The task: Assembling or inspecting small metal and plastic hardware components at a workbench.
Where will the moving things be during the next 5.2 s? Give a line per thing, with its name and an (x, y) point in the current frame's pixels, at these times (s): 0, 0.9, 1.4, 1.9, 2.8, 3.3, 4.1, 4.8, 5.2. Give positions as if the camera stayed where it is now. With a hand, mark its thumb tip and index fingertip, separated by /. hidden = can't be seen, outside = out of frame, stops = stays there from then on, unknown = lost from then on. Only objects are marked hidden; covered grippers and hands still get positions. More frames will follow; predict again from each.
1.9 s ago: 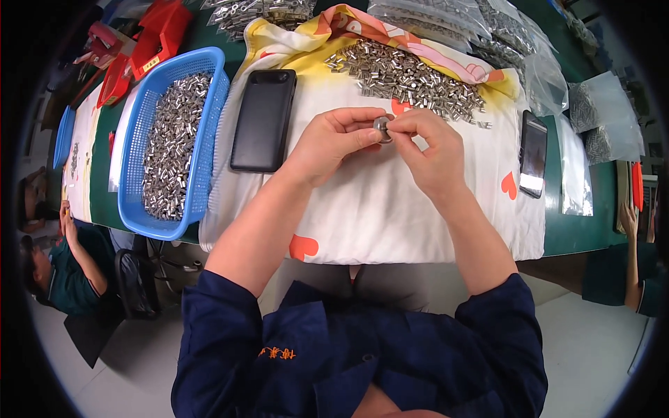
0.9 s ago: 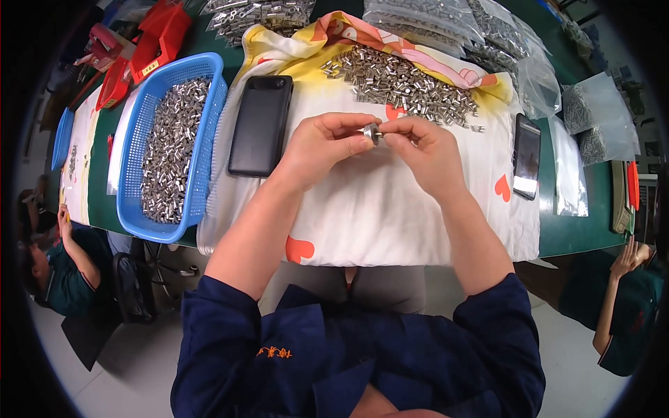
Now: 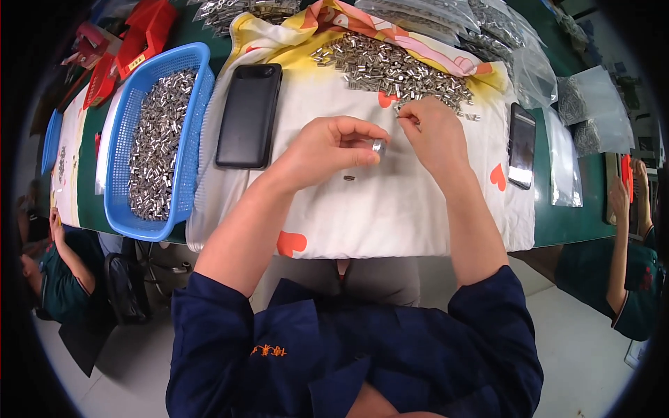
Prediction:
round metal ring gauge: (377, 147) (371, 126) (370, 130) (379, 132) (364, 102) (361, 109) (359, 123) (360, 123) (357, 114)
small metal tube: (397, 109) (380, 126) hidden hidden (350, 177) stops
left hand: (374, 158)/(384, 139) (364, 132)/(369, 113) (370, 140)/(375, 120) (372, 145)/(379, 126) (367, 116)/(369, 98) (360, 118)/(363, 101) (352, 131)/(359, 113) (362, 133)/(363, 113) (361, 127)/(364, 110)
right hand: (406, 119)/(407, 118) (388, 131)/(385, 125) (387, 136)/(388, 132) (389, 134)/(388, 129) (380, 140)/(375, 135) (384, 130)/(380, 124) (375, 129)/(372, 124) (388, 117)/(385, 111) (406, 111)/(402, 103)

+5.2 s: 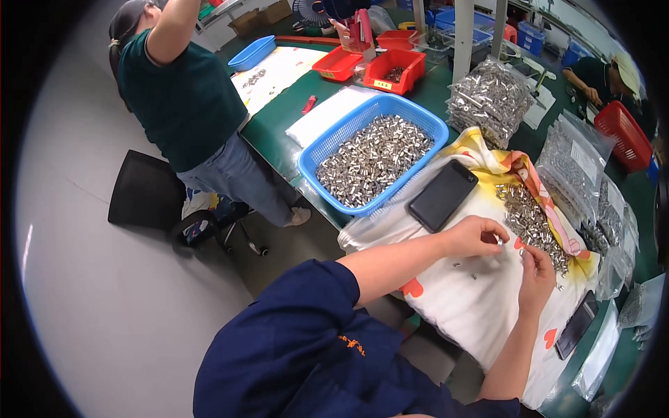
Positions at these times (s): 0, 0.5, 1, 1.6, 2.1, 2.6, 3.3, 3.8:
round metal ring gauge: (500, 241) hidden hidden hidden hidden hidden (507, 254) (504, 248)
beige stapler: hidden outside outside (603, 203) hidden hidden hidden hidden
left hand: (498, 251)/(504, 242) (493, 274)/(501, 268) (493, 277)/(497, 277) (491, 278)/(497, 277) (489, 272)/(495, 270) (487, 271)/(497, 269) (503, 253)/(511, 248) (500, 241)/(508, 236)
right hand: (527, 257)/(528, 251) (543, 290)/(552, 276) (507, 98)/(514, 90) (606, 229)/(599, 209) (615, 349)/(620, 330) unknown

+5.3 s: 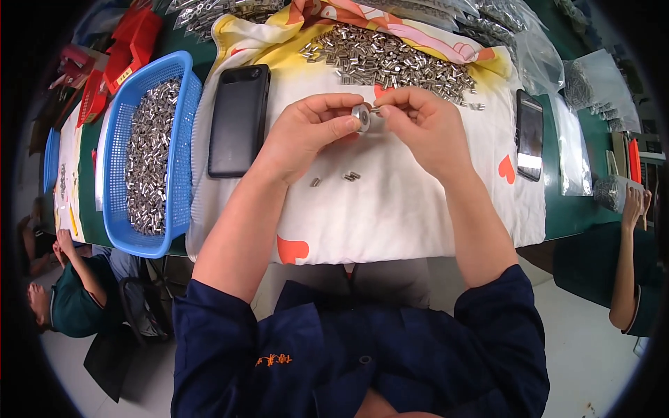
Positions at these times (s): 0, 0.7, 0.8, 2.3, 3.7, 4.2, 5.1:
round metal ring gauge: (361, 118) (365, 127) (366, 127) (368, 124) (366, 121) (367, 132) (367, 123)
left hand: (355, 120)/(361, 101) (360, 135)/(368, 116) (359, 135)/(368, 116) (360, 129)/(365, 109) (361, 123)/(365, 106) (362, 135)/(368, 118) (362, 126)/(366, 110)
right hand: (387, 112)/(382, 109) (415, 107)/(417, 102) (415, 108)/(416, 103) (386, 126)/(382, 117) (383, 127)/(382, 121) (409, 113)/(409, 109) (382, 127)/(382, 123)

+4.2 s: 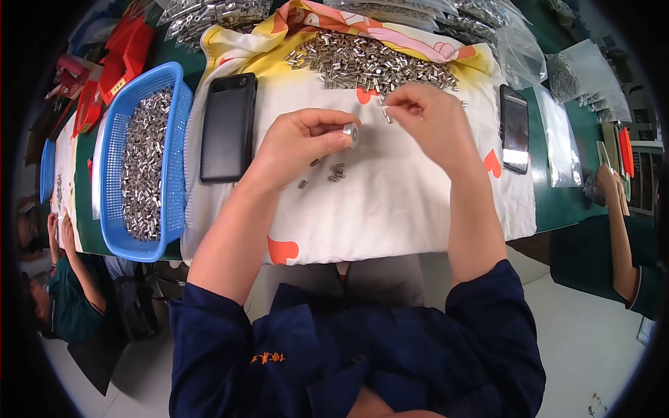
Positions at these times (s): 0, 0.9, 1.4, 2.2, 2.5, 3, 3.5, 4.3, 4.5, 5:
small metal tube: hidden hidden hidden (354, 125) (351, 122) (327, 188) stops
left hand: (346, 137)/(352, 120) (346, 128)/(350, 113) (349, 135)/(352, 120) (343, 126)/(347, 112) (345, 125)/(347, 110) (352, 137)/(355, 124) (340, 124)/(344, 108) (345, 135)/(348, 119) (343, 128)/(347, 112) (342, 128)/(347, 111)
right hand: (391, 113)/(391, 109) (364, 128)/(364, 124) (392, 109)/(395, 108) (366, 125)/(366, 123) (362, 127)/(364, 124) (395, 101)/(390, 92) (367, 121)/(363, 118) (367, 132)/(367, 125) (394, 114)/(393, 106) (403, 114)/(399, 111)

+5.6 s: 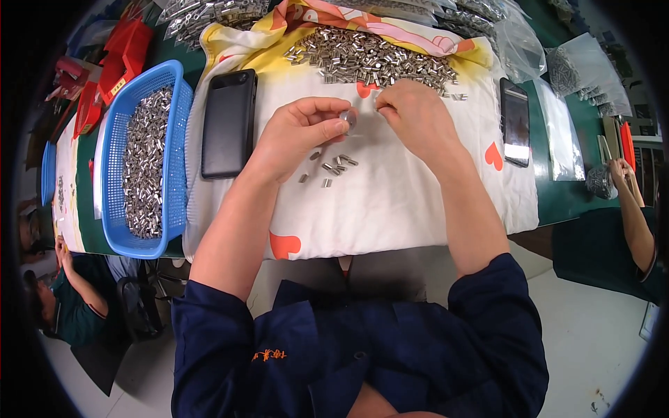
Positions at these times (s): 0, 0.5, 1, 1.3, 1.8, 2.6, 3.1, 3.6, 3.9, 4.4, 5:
left hand: (340, 122)/(347, 106) (342, 122)/(345, 107) (342, 125)/(344, 109) (346, 129)/(349, 115) (338, 117)/(342, 100) (351, 133)/(354, 119) (348, 126)/(351, 112) (342, 120)/(346, 104) (344, 124)/(346, 108) (347, 125)/(351, 109) (344, 121)/(346, 106)
right hand: (387, 107)/(385, 103) (365, 125)/(365, 121) (362, 126)/(361, 119) (388, 103)/(387, 95) (373, 113)/(368, 109) (400, 92)/(397, 87) (392, 98)/(390, 94) (363, 121)/(360, 116) (366, 120)/(363, 113) (389, 101)/(385, 93) (364, 120)/(361, 113)

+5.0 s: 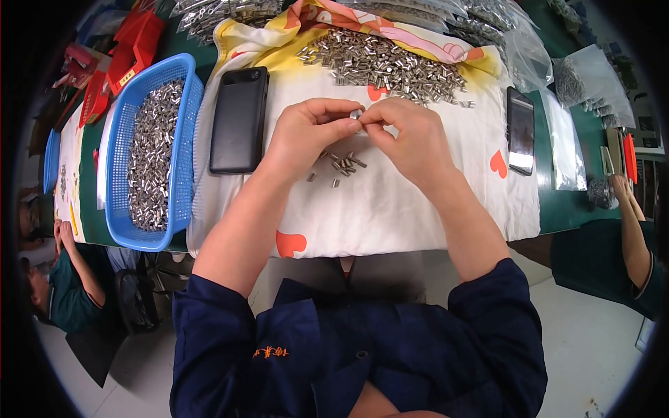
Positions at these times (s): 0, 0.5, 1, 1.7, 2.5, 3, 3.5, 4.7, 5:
left hand: (354, 123)/(356, 108) (359, 129)/(362, 115) (347, 116)/(351, 103) (349, 118)/(352, 105) (352, 119)/(355, 103) (351, 119)/(353, 106) (348, 118)/(351, 103) (347, 125)/(354, 110) (341, 115)/(346, 100)
right hand: (374, 123)/(371, 115) (397, 94)/(393, 87) (373, 116)/(371, 114) (370, 121)/(367, 115) (388, 103)/(387, 97) (372, 123)/(372, 116) (374, 123)/(373, 115) (413, 104)/(412, 104) (391, 110)/(390, 109)

